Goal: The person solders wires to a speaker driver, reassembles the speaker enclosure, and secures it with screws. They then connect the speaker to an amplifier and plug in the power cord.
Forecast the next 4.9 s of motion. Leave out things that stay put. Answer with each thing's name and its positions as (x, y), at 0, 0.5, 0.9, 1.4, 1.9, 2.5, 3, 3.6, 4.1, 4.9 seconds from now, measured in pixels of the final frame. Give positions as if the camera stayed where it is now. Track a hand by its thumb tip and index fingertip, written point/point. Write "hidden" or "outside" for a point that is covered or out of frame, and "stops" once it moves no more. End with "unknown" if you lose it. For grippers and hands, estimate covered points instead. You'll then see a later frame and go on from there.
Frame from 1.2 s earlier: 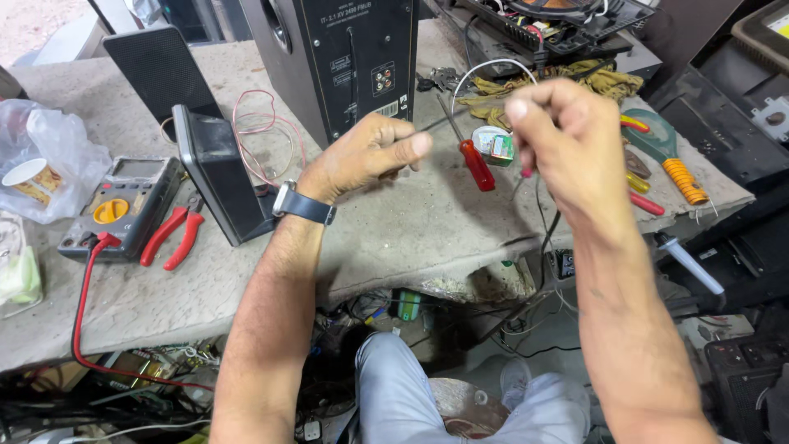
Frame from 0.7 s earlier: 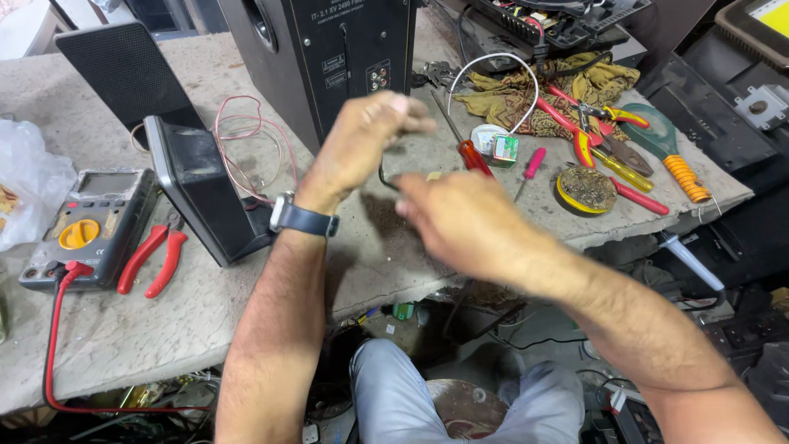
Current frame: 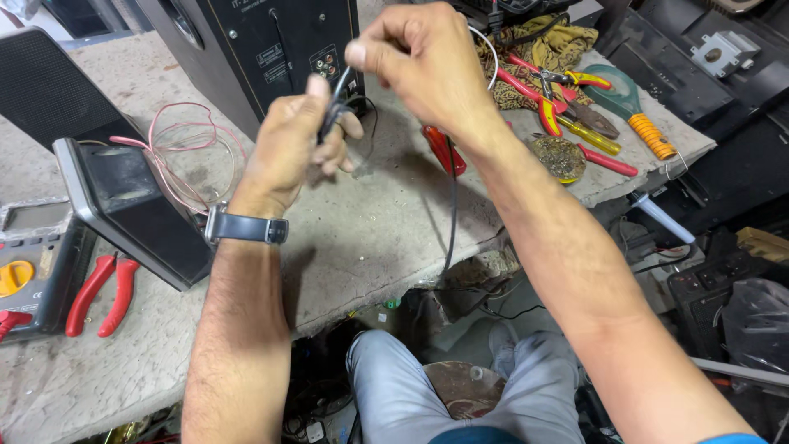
black power cord with yellow plug: (335, 109) (328, 128) (312, 187) (296, 78) (307, 133) (314, 142) (336, 126) (338, 113) (359, 126) (357, 132)
left hand: (315, 77)/(351, 126) (311, 88)/(335, 139) (305, 78)/(333, 90) (300, 74)/(322, 66) (292, 70)/(335, 113) (311, 74)/(327, 135) (319, 107)/(318, 97) (322, 95)/(325, 76) (343, 106)/(350, 86) (334, 106)/(351, 88)
right hand: (355, 70)/(358, 75) (344, 95)/(352, 100) (337, 215)/(342, 206) (330, 196)/(316, 164) (327, 161)/(338, 176) (311, 120)/(309, 106) (341, 101)/(349, 85) (433, 80)/(434, 71) (372, 97)/(370, 88) (378, 119)/(368, 106)

